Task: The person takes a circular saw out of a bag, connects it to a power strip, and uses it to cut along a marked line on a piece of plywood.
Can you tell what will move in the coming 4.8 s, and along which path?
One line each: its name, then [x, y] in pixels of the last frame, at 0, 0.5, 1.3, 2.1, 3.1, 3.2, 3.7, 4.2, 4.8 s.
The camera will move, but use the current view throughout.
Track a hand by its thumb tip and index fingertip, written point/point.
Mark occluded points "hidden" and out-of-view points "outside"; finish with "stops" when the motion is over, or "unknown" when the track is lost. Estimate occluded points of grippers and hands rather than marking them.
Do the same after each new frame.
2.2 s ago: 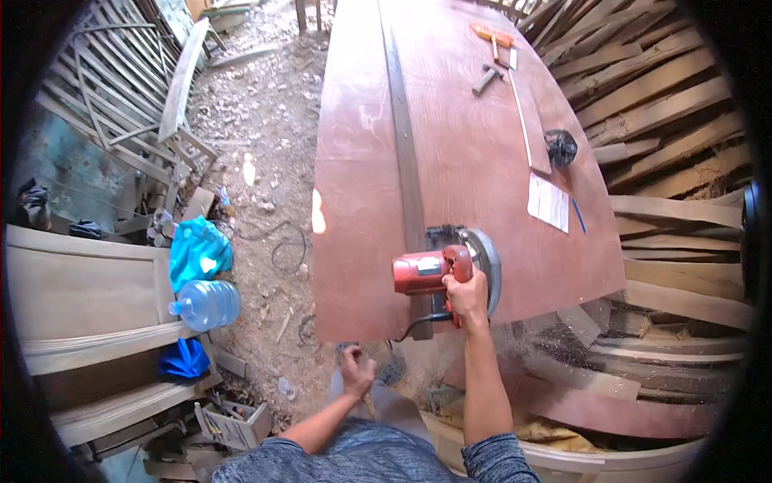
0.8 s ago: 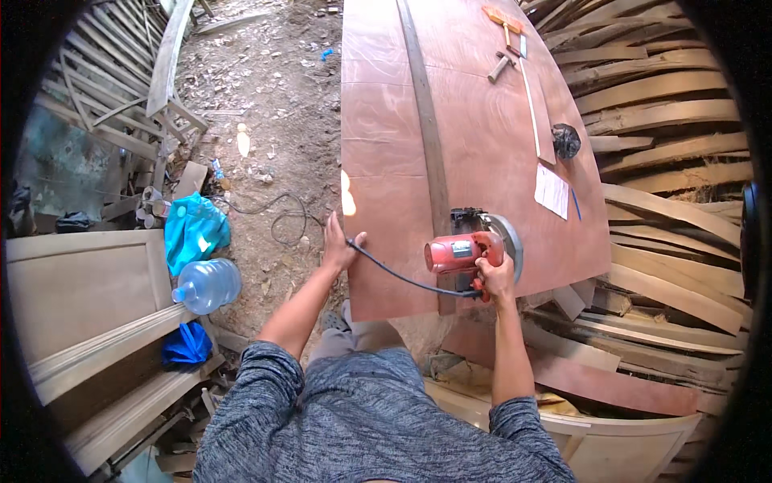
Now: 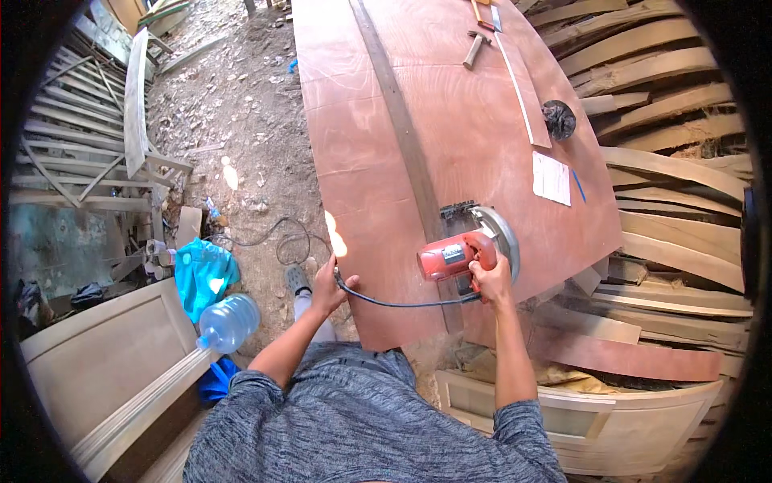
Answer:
red circular saw: [468, 252] [468, 243] [458, 204] [460, 183] [464, 186] [460, 183] [442, 159] [429, 136] [439, 132]
black power cord: [398, 305] [398, 299] [388, 268] [361, 239] [364, 232] [363, 232] [376, 223] [366, 204] [351, 186]
left hand: [360, 278]/[341, 253] [353, 274]/[331, 254] [338, 252]/[324, 232] [314, 254]/[308, 235] [308, 242]/[304, 230] [309, 239]/[303, 228] [314, 226]/[310, 203] [314, 213]/[308, 188] [314, 220]/[312, 199]
right hand: [474, 265]/[474, 253] [473, 253]/[473, 241] [463, 210]/[463, 204] [446, 185]/[448, 177] [446, 184]/[448, 180] [443, 176]/[445, 174] [445, 158]/[447, 153] [432, 130]/[435, 129] [426, 118]/[429, 119]

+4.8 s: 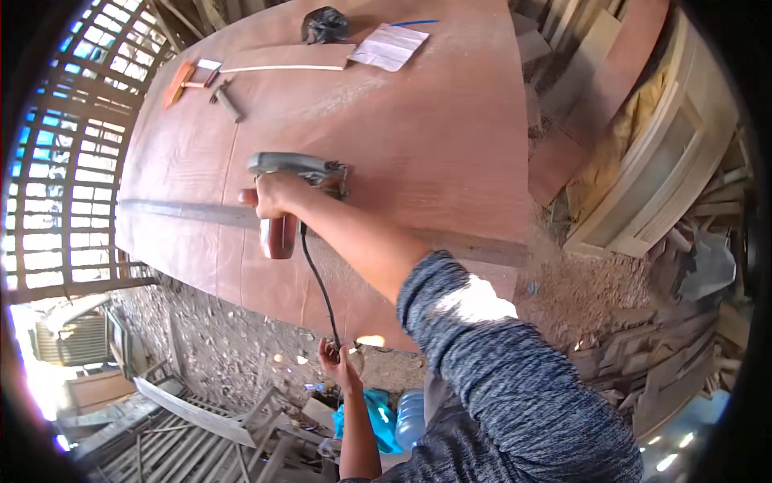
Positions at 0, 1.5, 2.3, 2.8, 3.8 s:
red circular saw: [286, 191] [275, 199] [273, 192] [269, 192] [228, 190]
black power cord: [324, 292] [329, 290] [290, 288] [276, 279] [235, 258]
left hand: [343, 345]/[322, 337] [312, 403]/[308, 401] [223, 267]/[231, 272] [224, 269]/[230, 272] [229, 272]/[235, 276]
right hand: [264, 206]/[269, 197] [278, 195]/[274, 188] [281, 200]/[282, 190] [276, 202]/[282, 191] [231, 198]/[236, 189]

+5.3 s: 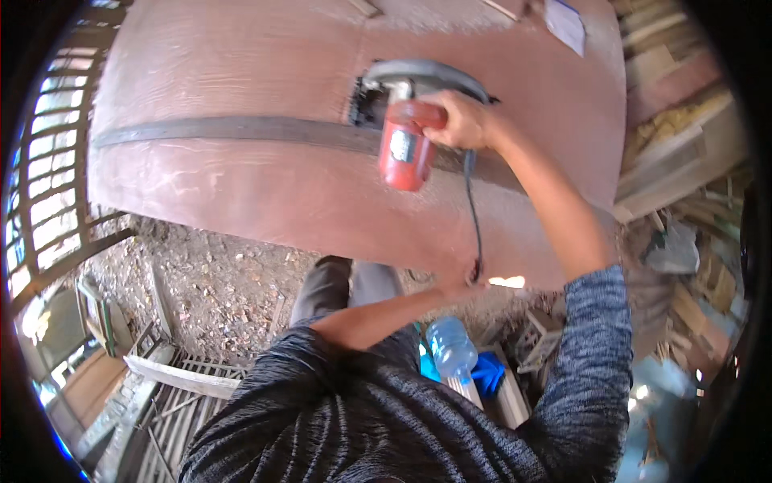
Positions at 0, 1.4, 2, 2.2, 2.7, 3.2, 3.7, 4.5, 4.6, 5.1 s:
red circular saw: [413, 121] [374, 114] [328, 102] [307, 101] [266, 101] [261, 93] [259, 96] [265, 96] [260, 99] [254, 97]
black power cord: [475, 223] [405, 226] [376, 214] [360, 207] [313, 201] [317, 177] [306, 188] [311, 203] [297, 191] [258, 191]
left hand: [484, 285]/[478, 270] [254, 204]/[237, 225] [255, 199]/[235, 227] [258, 198]/[237, 223] [261, 201]/[238, 223] [259, 206]/[243, 215] [359, 284]/[359, 261] [270, 256]/[266, 252] [252, 254]/[241, 242] [184, 186]/[174, 204]
right hand: [430, 134]/[417, 119] [394, 122]/[393, 111] [346, 112]/[337, 101] [327, 107]/[319, 97] [279, 106]/[272, 96] [268, 110]/[262, 101] [268, 106]/[261, 96] [270, 100]/[264, 89] [269, 103]/[263, 92] [263, 105]/[262, 95]

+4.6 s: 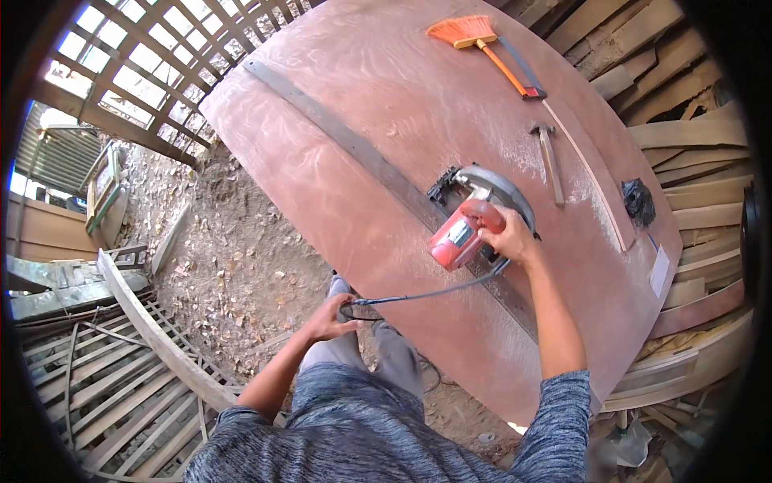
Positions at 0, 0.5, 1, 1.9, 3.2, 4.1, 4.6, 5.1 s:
red circular saw: [474, 221] [471, 214] [444, 189] [399, 147] [379, 131] [376, 132] [354, 116] [329, 94]
black power cord: [428, 293] [436, 293] [423, 281] [383, 237] [408, 271] [340, 206] [326, 187] [311, 162]
left hand: [357, 317]/[346, 297] [315, 203]/[284, 205] [316, 204]/[286, 208] [319, 205]/[285, 209] [353, 321]/[357, 321] [268, 153]/[246, 161] stops
right hand: [482, 232]/[478, 216] [478, 231]/[476, 218] [452, 203]/[450, 192] [407, 160]/[402, 147] [385, 143]/[385, 130] [385, 143]/[384, 130] [363, 125]/[362, 115] [334, 101]/[336, 94]

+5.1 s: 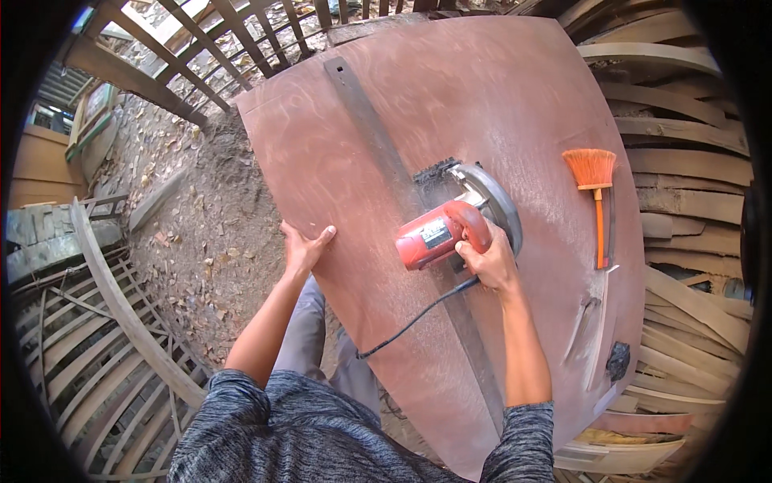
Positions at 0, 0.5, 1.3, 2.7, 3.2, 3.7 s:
red circular saw: [456, 223] [431, 178] [426, 157] [410, 127] [390, 94] [372, 65]
black power cord: [411, 321] [394, 292] [388, 263] [350, 218] [338, 184] [326, 153]
left hand: [333, 227]/[295, 215] [337, 230]/[295, 217] [337, 309]/[345, 299] [300, 178]/[278, 168] [301, 180]/[278, 173] [303, 187]/[278, 178]
right hand: [462, 247]/[463, 227] [443, 195]/[441, 178] [430, 178]/[431, 151] [414, 147]/[415, 126] [394, 111]/[396, 97] [376, 79]/[379, 70]

